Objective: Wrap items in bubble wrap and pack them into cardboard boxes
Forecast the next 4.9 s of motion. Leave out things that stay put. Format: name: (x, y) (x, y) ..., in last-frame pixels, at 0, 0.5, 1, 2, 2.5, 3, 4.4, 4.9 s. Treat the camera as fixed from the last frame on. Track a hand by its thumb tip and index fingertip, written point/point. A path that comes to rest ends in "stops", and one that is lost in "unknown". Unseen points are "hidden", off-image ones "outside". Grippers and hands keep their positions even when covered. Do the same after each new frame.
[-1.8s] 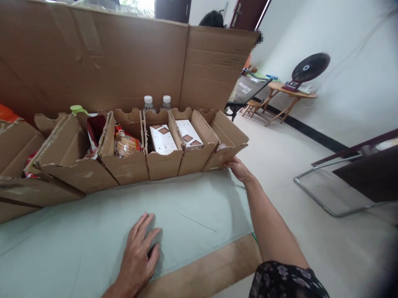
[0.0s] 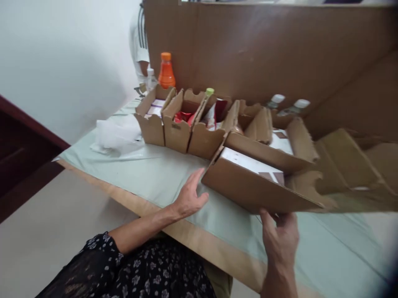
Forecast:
cardboard box with white carton: (264, 180) (254, 176) stops
bubble wrap strip: hidden hidden (116, 142) (153, 160) (158, 176) hidden (173, 189) (185, 199)
bubble wrap piece: hidden hidden hidden (210, 202) (192, 197) (158, 181) (108, 125) (130, 132)
left hand: (202, 192)/(202, 170) (108, 142)/(104, 136) (94, 142)/(91, 141) (138, 166)/(131, 166) (131, 165)/(126, 156) (151, 179)/(156, 169) (102, 121)/(92, 112) (125, 132)/(117, 118)

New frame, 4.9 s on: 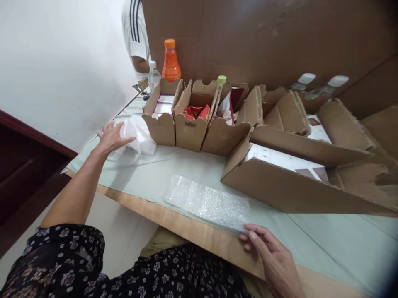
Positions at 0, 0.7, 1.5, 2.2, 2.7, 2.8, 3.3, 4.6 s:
cardboard box with white carton: (298, 175) (298, 175) (283, 175) (271, 166) stops
bubble wrap strip: (207, 204) (237, 217) (256, 226) (237, 218) (242, 244) (240, 248) (237, 230) (230, 224)
bubble wrap piece: (138, 135) (148, 142) stops
left hand: (133, 136)/(122, 121) (215, 223)/(225, 212) (231, 194)/(225, 173) (200, 199)/(197, 189) (217, 189)/(220, 190) (228, 192)/(233, 190) (226, 282)/(234, 246) (213, 227)/(218, 220)
right hand: (247, 227)/(242, 226) (259, 238)/(253, 222) (298, 210)/(297, 198) (280, 229)/(280, 218) (265, 285)/(266, 253) (259, 294)/(262, 259) (278, 289)/(250, 260) (236, 249)/(232, 235)

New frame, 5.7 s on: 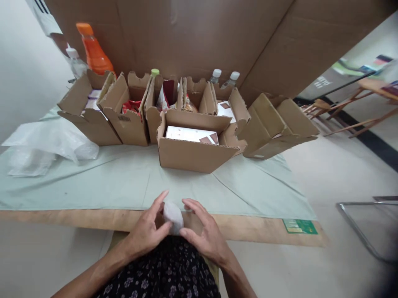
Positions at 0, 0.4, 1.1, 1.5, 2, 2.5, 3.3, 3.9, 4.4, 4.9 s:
cardboard box with white carton: (196, 144) (196, 144) (196, 144) (196, 144) (196, 144) (171, 172) (231, 179) (279, 189) (278, 179) (270, 155)
bubble wrap strip: (173, 218) (217, 202) (228, 144) (225, 145) (295, 205) stops
left hand: (170, 220)/(169, 191) (182, 205)/(182, 171) (173, 151)/(181, 136) (173, 153)/(181, 135) (166, 156)/(158, 128) (145, 197)/(139, 173) (194, 208)/(191, 181) (244, 191)/(232, 165) (254, 196)/(243, 170) (239, 176)/(233, 162)
right hand: (178, 229)/(179, 204) (224, 190)/(224, 182) (234, 131)/(234, 130) (231, 138)/(226, 140) (249, 139)/(245, 143) (199, 199)/(206, 180) (251, 208)/(264, 193) (278, 229)/(293, 219) (270, 209)/(277, 201) (259, 182)/(266, 180)

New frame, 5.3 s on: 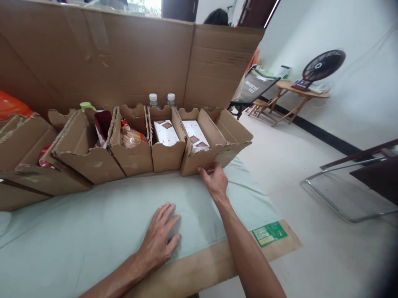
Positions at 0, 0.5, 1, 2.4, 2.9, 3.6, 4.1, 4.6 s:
cardboard box with white carton: (200, 144) (193, 126) stops
cardboard box with white carton: (166, 141) (166, 141) (191, 195) (175, 171) stops
bubble wrap strip: hidden hidden hidden hidden outside (65, 275) (86, 260) outside
left hand: (174, 232)/(180, 217) (176, 233)/(182, 219) (133, 239)/(128, 210) (103, 221)/(101, 195) outside outside outside outside
right hand: (199, 166)/(207, 166) (180, 162)/(181, 149) (213, 248)/(208, 239) (189, 214)/(200, 197) (143, 249)/(145, 234) (92, 252)/(101, 244) (102, 239)/(112, 232) (2, 233)/(25, 226)

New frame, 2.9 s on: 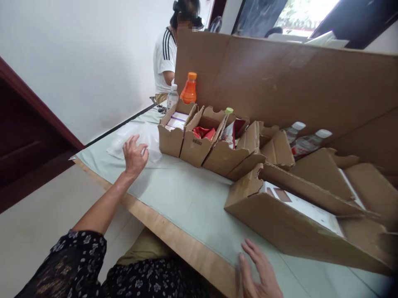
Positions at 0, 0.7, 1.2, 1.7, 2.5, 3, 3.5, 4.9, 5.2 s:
bubble wrap strip: (146, 142) (195, 221) (186, 217) (165, 188) (141, 171) stops
bubble wrap sheet: hidden hidden (134, 136) (132, 159) (125, 159) stops
long bubble wrap strip: hidden hidden hidden (122, 138) (124, 131) (187, 200) (233, 250) (226, 239) (222, 251)
left hand: (146, 151)/(149, 148) (179, 198)/(180, 195) (129, 134)/(127, 129) (117, 168)/(113, 161) (118, 129)/(113, 118) (161, 183)/(166, 174) (205, 234)/(204, 230) (193, 214)/(190, 199) (184, 199)/(185, 197)
right hand: (240, 254)/(241, 243) (219, 223)/(215, 221) (210, 216)/(209, 215) (187, 173)/(187, 175) (183, 184)/(181, 183) (195, 196)/(194, 189) (274, 266)/(266, 262) (283, 273)/(285, 268) (268, 292)/(274, 275)

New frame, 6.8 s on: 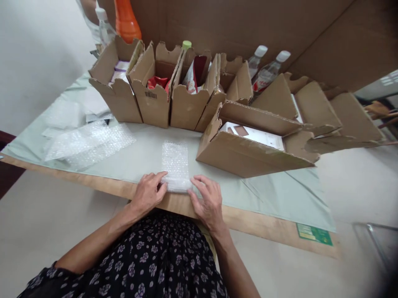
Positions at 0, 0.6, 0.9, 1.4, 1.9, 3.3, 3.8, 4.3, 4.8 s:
cardboard box with white carton: (255, 142) (255, 142) (255, 142) (255, 142) (255, 142) (255, 142) (255, 142) (254, 149) (259, 156)
long bubble wrap strip: (176, 169) (174, 169) (177, 174) (185, 186) (288, 123) (222, 125) (221, 130) (219, 135) (219, 135)
left hand: (164, 182)/(168, 174) (165, 173)/(166, 165) (157, 178)/(155, 167) (181, 185)/(181, 178) (200, 164)/(200, 152) (197, 168)/(198, 163) (197, 167)/(198, 160) (217, 167)/(211, 142) (206, 180)/(198, 158)
right hand: (187, 187)/(184, 178) (180, 185)/(177, 175) (182, 180)/(180, 174) (197, 196)/(196, 181) (300, 134)/(304, 114) (225, 126)/(221, 125) (242, 123)/(237, 120) (267, 181)/(273, 170) (271, 195)/(282, 181)

